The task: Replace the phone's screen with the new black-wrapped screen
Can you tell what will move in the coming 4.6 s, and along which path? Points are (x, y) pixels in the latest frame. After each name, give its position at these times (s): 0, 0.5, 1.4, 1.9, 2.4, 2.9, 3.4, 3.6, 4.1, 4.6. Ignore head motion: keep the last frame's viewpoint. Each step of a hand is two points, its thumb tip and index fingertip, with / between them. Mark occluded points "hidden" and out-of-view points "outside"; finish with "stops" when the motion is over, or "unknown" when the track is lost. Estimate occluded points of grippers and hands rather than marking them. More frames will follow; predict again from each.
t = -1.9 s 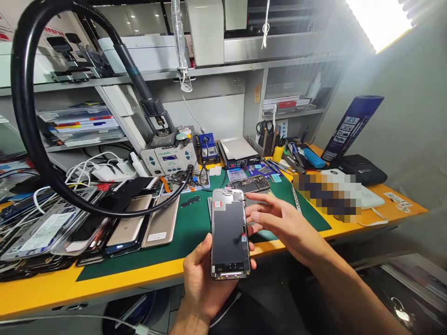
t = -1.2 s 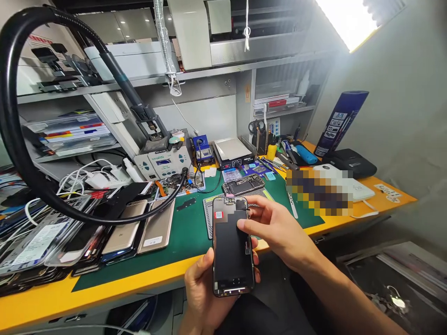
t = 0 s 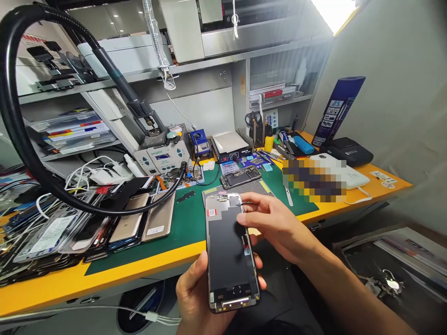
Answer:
black replacement phone screen: (230, 251) (228, 255) (243, 284) outside (219, 207) (201, 152) (193, 157) (191, 157) (189, 157) (193, 158)
opened phone body with exposed battery: (241, 177) (241, 177) (241, 177) (241, 177) (241, 177) (241, 176) (240, 177) (240, 177) (228, 198) (228, 199)
left hand: (208, 249)/(238, 236) (208, 255)/(239, 239) (250, 310)/(259, 320) outside unknown
right hand: (235, 218)/(233, 211) (233, 227)/(230, 215) (251, 259)/(247, 243) (277, 321)/(264, 295) (259, 196)/(254, 187) (250, 182)/(232, 163) (249, 183)/(231, 168) (248, 182)/(230, 167) (237, 205)/(218, 189) (234, 207)/(216, 190)

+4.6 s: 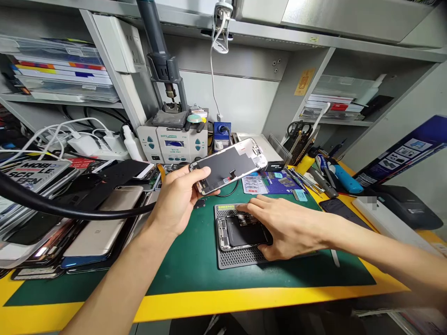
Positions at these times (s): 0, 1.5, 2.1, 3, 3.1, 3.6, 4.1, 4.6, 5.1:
black replacement phone screen: (228, 167) (252, 202) (250, 204) (249, 205) (249, 205) (252, 206) (251, 204) stops
left hand: (214, 168)/(211, 172) (239, 207)/(235, 205) (238, 209)/(234, 208) (236, 212)/(233, 212) (236, 212)/(233, 212) (235, 212)/(235, 212) (235, 210)/(234, 212) (235, 209)/(236, 211) (234, 207)/(235, 209)
right hand: (263, 250)/(238, 214) (277, 204)/(274, 204) (274, 205)/(269, 203) (273, 205)/(268, 202) (274, 206)/(269, 198) (269, 238)/(256, 228) (262, 241)/(252, 226) (262, 238)/(252, 223) (263, 239)/(251, 221)

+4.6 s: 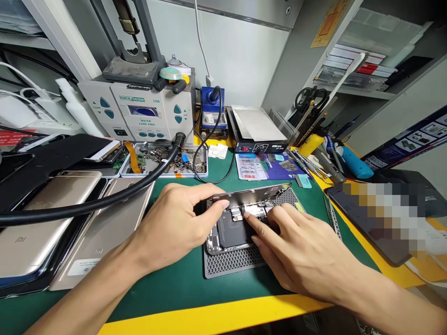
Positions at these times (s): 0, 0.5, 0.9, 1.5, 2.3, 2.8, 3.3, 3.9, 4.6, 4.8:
left hand: (227, 203)/(228, 205) (225, 200)/(228, 202) (227, 202)/(229, 203) (227, 203)/(228, 202) (231, 205)/(233, 204) (229, 206)/(234, 206) (226, 207)/(235, 204) (227, 211)/(238, 210) stops
right hand: (261, 238)/(248, 218) (262, 238)/(247, 215) (260, 240)/(247, 215) (283, 211)/(276, 209) (276, 208)/(272, 213) (282, 212)/(277, 217) (258, 242)/(251, 216) (254, 240)/(247, 214) stops

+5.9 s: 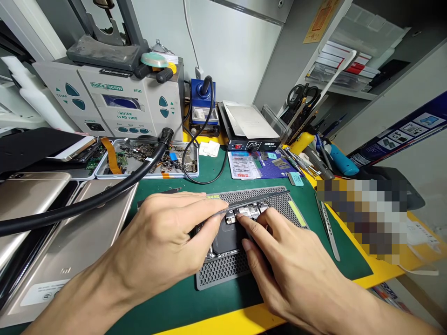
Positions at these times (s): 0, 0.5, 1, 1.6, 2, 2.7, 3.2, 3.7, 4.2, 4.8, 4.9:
left hand: (222, 213)/(231, 215) (222, 213)/(232, 212) (218, 215)/(232, 213) (220, 212)/(232, 207) (220, 211)/(230, 207) (222, 210)/(233, 205) (220, 213)/(232, 206) (221, 213)/(231, 206) (223, 215)/(232, 207) (224, 214)/(231, 203) (224, 215)/(230, 202)
right hand: (251, 246)/(239, 225) (256, 240)/(239, 224) (256, 242)/(238, 226) (259, 238)/(241, 227) (261, 238)/(243, 224) (258, 237)/(238, 221) (260, 239)/(240, 222) (257, 238)/(238, 224) (278, 238)/(259, 216) (275, 223)/(257, 209) (274, 224)/(256, 210)

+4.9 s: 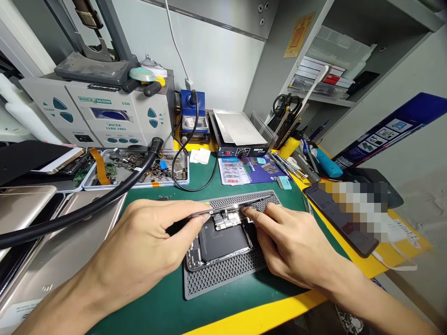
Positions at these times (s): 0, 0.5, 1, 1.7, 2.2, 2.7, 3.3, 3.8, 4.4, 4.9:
right hand: (261, 228)/(245, 215) (263, 227)/(245, 216) (259, 227)/(248, 222) (258, 227)/(244, 219) (252, 232)/(253, 240) (259, 230)/(243, 218) (257, 232)/(243, 220) (256, 231)/(244, 221) (256, 231)/(245, 222) (260, 234)/(245, 222)

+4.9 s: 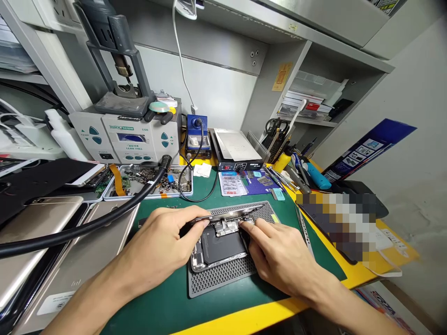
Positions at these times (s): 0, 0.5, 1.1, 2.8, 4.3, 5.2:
left hand: (209, 222)/(213, 219) (209, 221)/(214, 217) (207, 257)/(218, 238) (206, 246)/(220, 232) (209, 253)/(225, 250) (215, 251)/(224, 238)
right hand: (255, 240)/(242, 229) (251, 213)/(241, 204) (251, 210)/(247, 215) stops

